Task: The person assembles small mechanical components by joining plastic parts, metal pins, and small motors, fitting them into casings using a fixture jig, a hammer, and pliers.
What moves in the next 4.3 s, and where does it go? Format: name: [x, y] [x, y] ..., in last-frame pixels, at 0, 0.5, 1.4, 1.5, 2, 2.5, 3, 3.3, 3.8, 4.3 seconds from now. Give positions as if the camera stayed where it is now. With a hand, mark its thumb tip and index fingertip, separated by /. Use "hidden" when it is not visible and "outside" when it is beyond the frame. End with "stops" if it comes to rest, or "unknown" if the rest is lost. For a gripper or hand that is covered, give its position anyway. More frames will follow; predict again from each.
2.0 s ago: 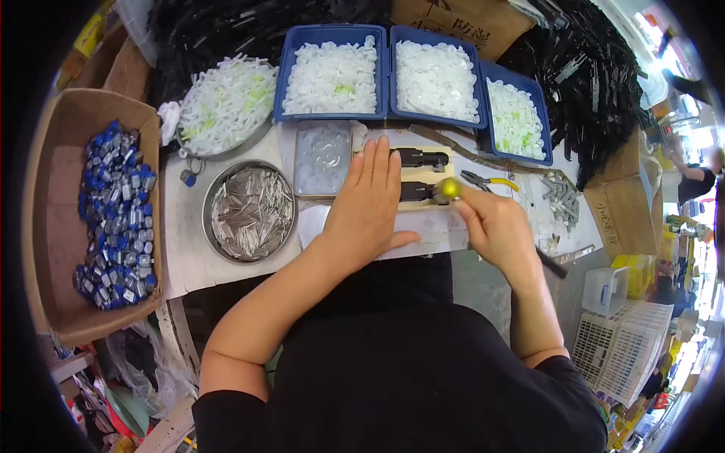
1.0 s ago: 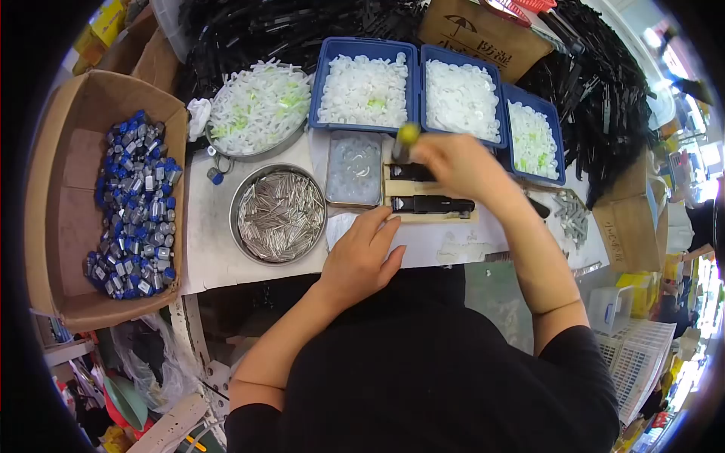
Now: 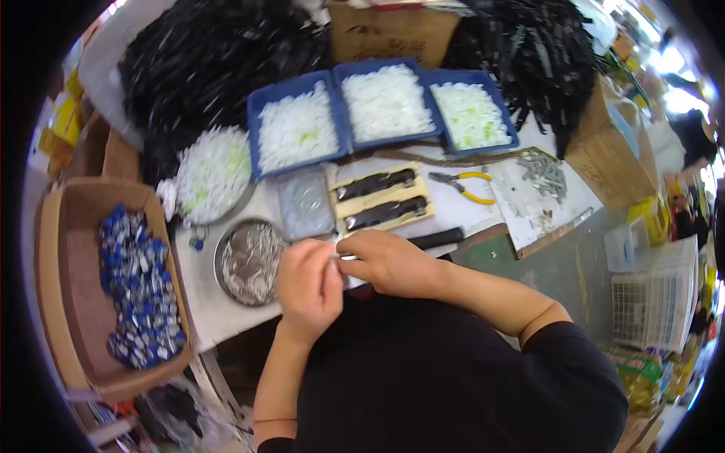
hammer with yellow tip and black handle: [399, 245] [379, 256] stops
yellow-handled pliers: [462, 185] [443, 178] [393, 256] [393, 261] [421, 215] [446, 171] [409, 234] [425, 202] [468, 201] [468, 201]
black plastic casing: [385, 213] [378, 197] [351, 257] [349, 265] [288, 354] hidden hidden hidden hidden hidden
black plastic casing: [376, 183] [376, 183] [376, 183] [376, 183] [376, 183] [386, 184] [366, 241] [322, 278] [263, 344] hidden
left hand: [347, 267]/[347, 252] [395, 216]/[397, 199] [395, 258]/[377, 243] [399, 264]/[377, 250] [325, 363]/[315, 353] [427, 197]/[426, 174] [397, 253]/[396, 250] [376, 298]/[362, 293] [294, 387]/[303, 359] [326, 337]/[335, 318]
right hand: [379, 277]/[353, 268] [460, 197]/[453, 182] [413, 252]/[409, 239] [422, 259]/[419, 247] [414, 234]/[387, 217] [453, 180]/[453, 162] [426, 231]/[427, 223] [443, 223]/[437, 210] [515, 105]/[522, 99] [530, 105]/[538, 98]

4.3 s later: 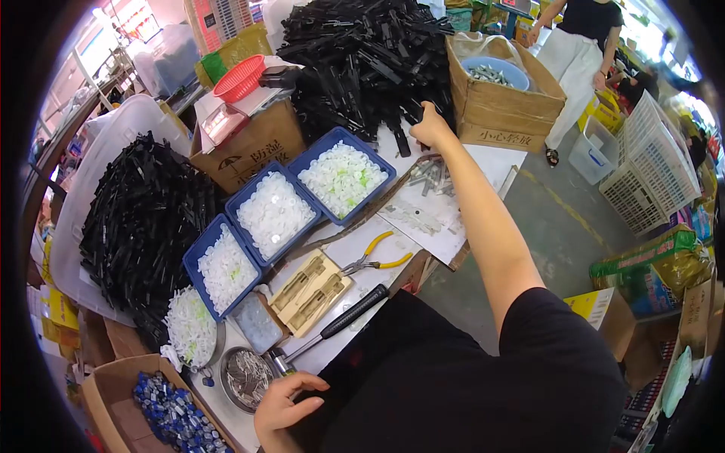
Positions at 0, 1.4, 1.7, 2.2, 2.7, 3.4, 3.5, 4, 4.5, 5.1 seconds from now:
black plastic casing: [412, 114] [292, 265] [340, 300] [352, 298] [347, 303] stops
black plastic casing: hidden [315, 256] [324, 238] [319, 286] stops
small motor with blue cap: [207, 381] [207, 381] [207, 381] [207, 381] [207, 381] [293, 352] [294, 328] [310, 302] stops
small motor with blue cap: [218, 377] [218, 377] [218, 377] [218, 377] [218, 377] [218, 377] [218, 377] [215, 372] [288, 368] [322, 311]
left hand: [341, 408]/[343, 391] [325, 288]/[327, 272] [358, 308]/[354, 292] [406, 322]/[373, 288] [285, 357]/[277, 345] [313, 341]/[304, 326] [290, 350]/[284, 343] [230, 362]/[219, 363] [303, 358]/[289, 351] [299, 373]/[294, 371]
right hand: [418, 123]/[424, 110] [343, 283]/[328, 238] [344, 240]/[337, 221] [354, 298]/[335, 277] [404, 267]/[383, 234] [324, 339]/[307, 329] [326, 312]/[312, 301] [335, 289]/[326, 287] [318, 346]/[306, 332] [358, 302]/[346, 306]

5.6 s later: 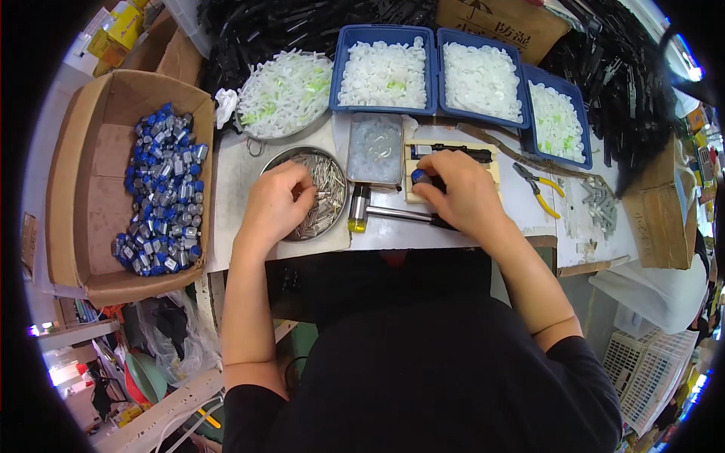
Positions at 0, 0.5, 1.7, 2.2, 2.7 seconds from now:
small motor with blue cap: [421, 178] [441, 186] [426, 210] stops
thin metal pins: hidden [318, 190] [384, 196] [380, 201] [402, 156]
small white plastic gear: hidden hidden hidden [393, 196] [413, 156]
left hand: [330, 192]/[325, 191] [344, 182]/[345, 179] [410, 199]/[410, 195] [392, 197]/[399, 192] [426, 156]/[428, 153]
right hand: [441, 190]/[449, 171] [471, 196]/[464, 181] [429, 129]/[433, 122] [416, 201]/[418, 194] [442, 161]/[444, 158]

